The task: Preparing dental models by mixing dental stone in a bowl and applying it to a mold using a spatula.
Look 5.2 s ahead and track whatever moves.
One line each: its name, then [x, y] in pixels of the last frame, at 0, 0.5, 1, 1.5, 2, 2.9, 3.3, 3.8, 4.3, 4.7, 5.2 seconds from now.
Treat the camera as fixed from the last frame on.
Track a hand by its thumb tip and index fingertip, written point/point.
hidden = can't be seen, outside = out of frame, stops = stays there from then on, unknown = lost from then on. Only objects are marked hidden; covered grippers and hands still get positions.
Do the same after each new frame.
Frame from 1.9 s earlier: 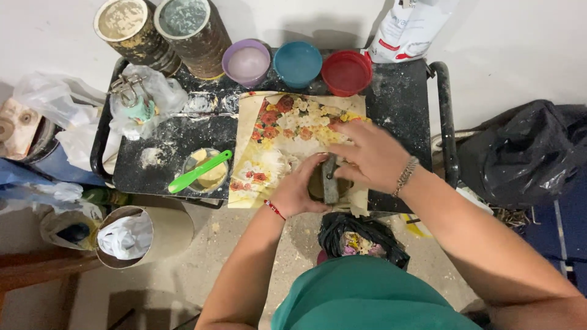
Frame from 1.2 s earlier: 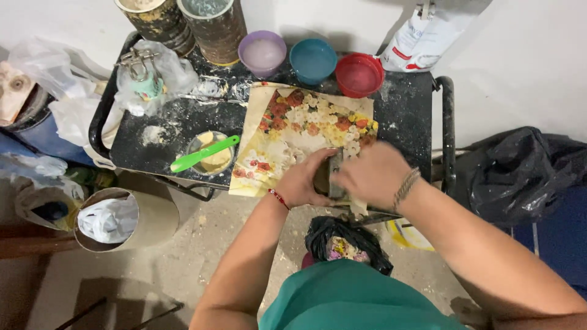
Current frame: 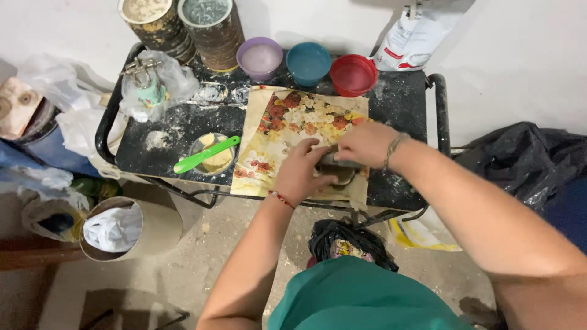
brass dental flask in a metal clamp: [338, 168] [348, 155] [344, 166] [348, 164] [344, 160] [329, 159] stops
left hand: [336, 180]/[329, 148] [346, 161]/[330, 151] [352, 176]/[326, 178] [343, 169]/[331, 147] [340, 172]/[332, 142] [316, 179]/[299, 140] [231, 174]/[197, 146] [227, 164]/[199, 126] [240, 177]/[198, 128] [250, 179]/[214, 133] [239, 176]/[204, 123]
right hand: [332, 151]/[349, 155] [343, 148]/[356, 140] [329, 154]/[352, 158] [342, 156]/[351, 149] [340, 161]/[343, 142] [341, 122]/[354, 121] [305, 116]/[302, 111] [253, 183]/[252, 182] [303, 142]/[282, 149] [336, 166]/[301, 168] [256, 177]/[253, 178]

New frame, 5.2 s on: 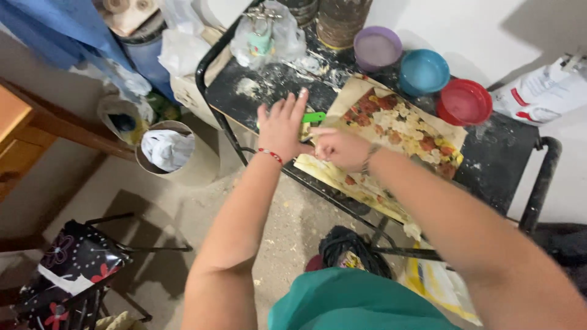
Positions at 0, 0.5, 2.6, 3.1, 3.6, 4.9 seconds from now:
brass flask mold filled with yellow stone: hidden hidden outside outside outside [420, 178]
right hand: [329, 160]/[327, 160] [340, 169]/[335, 169] outside outside outside [353, 160]/[359, 136]

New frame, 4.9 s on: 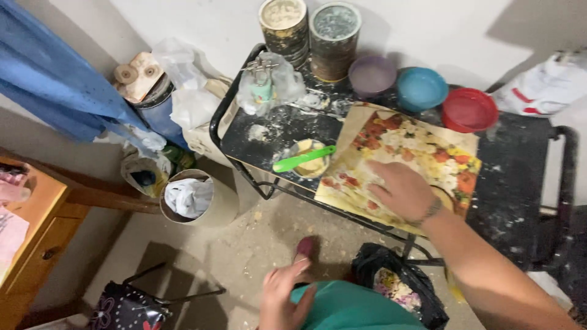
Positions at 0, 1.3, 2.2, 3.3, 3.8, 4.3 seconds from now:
clear mixing bowl of dental stone: [309, 159] [395, 193] [439, 214] [424, 194] [390, 170] [366, 191]
green spatula: [304, 159] [402, 189] [466, 216] [433, 213] [457, 214] [447, 220]
left hand: [314, 287]/[308, 264] [381, 169]/[403, 164] [430, 188]/[448, 183] [421, 176]/[424, 166] [370, 151]/[390, 150] [345, 169]/[364, 168]
right hand: [367, 190]/[368, 164] [426, 201]/[425, 196] [475, 238]/[471, 235] [442, 227]/[439, 232] [457, 231]/[452, 226] [458, 236]/[455, 227]

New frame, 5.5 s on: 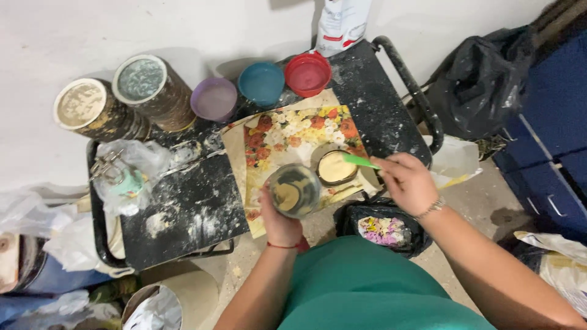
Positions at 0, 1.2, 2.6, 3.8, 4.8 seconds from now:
clear mixing bowl of dental stone: [293, 191] [286, 200] [301, 195] [213, 203] hidden
green spatula: [361, 161] [355, 171] [314, 191] [218, 176] [218, 195]
left hand: [265, 188]/[277, 175] [254, 201]/[268, 186] [268, 187]/[286, 175] [206, 222]/[202, 213] [406, 265]/[383, 270]
right hand: [379, 174]/[372, 164] [370, 181]/[361, 176] [343, 195]/[326, 184] [232, 191]/[234, 189] outside

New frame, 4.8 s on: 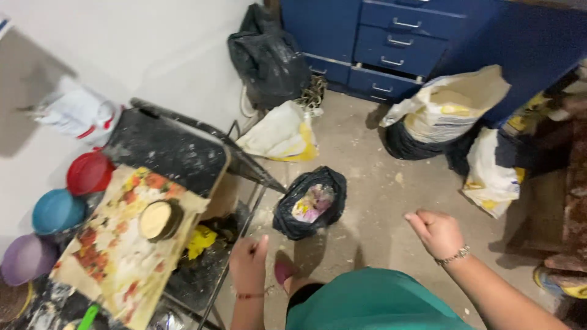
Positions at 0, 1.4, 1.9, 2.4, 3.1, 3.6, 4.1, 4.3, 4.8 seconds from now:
round brass flask lid: hidden outside outside [337, 73] [326, 301] [160, 244] [140, 223] [137, 225] [134, 229]
small waste bin lined with a black bag: [311, 203] [311, 203] [311, 203] [311, 203] [312, 208] [304, 207] [298, 207] [293, 210] [289, 217]
right hand: [405, 217]/[424, 231] outside outside [315, 73]/[311, 94] [325, 184]/[296, 193] [264, 199]/[253, 203] [259, 185]/[250, 184] [238, 194]/[229, 192] [153, 217]/[157, 206]

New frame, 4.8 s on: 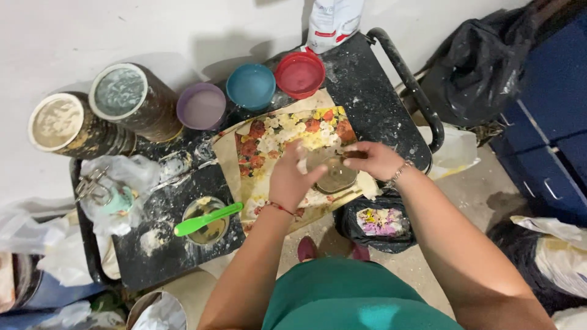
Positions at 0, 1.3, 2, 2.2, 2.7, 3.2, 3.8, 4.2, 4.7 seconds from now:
left hand: [331, 169]/[307, 141] [260, 237]/[252, 222] [229, 242]/[195, 200] [234, 236]/[185, 203] [231, 228]/[181, 200] [330, 188]/[308, 175] [362, 214]/[357, 178] [312, 227]/[323, 203] [225, 251]/[215, 235]
right hand: [345, 166]/[346, 153] [341, 180]/[322, 191] [241, 232]/[222, 230] [244, 224]/[227, 225] [260, 237]/[235, 225] [386, 222]/[366, 191] [444, 238]/[435, 205] [427, 232]/[411, 200] [411, 215]/[388, 188]

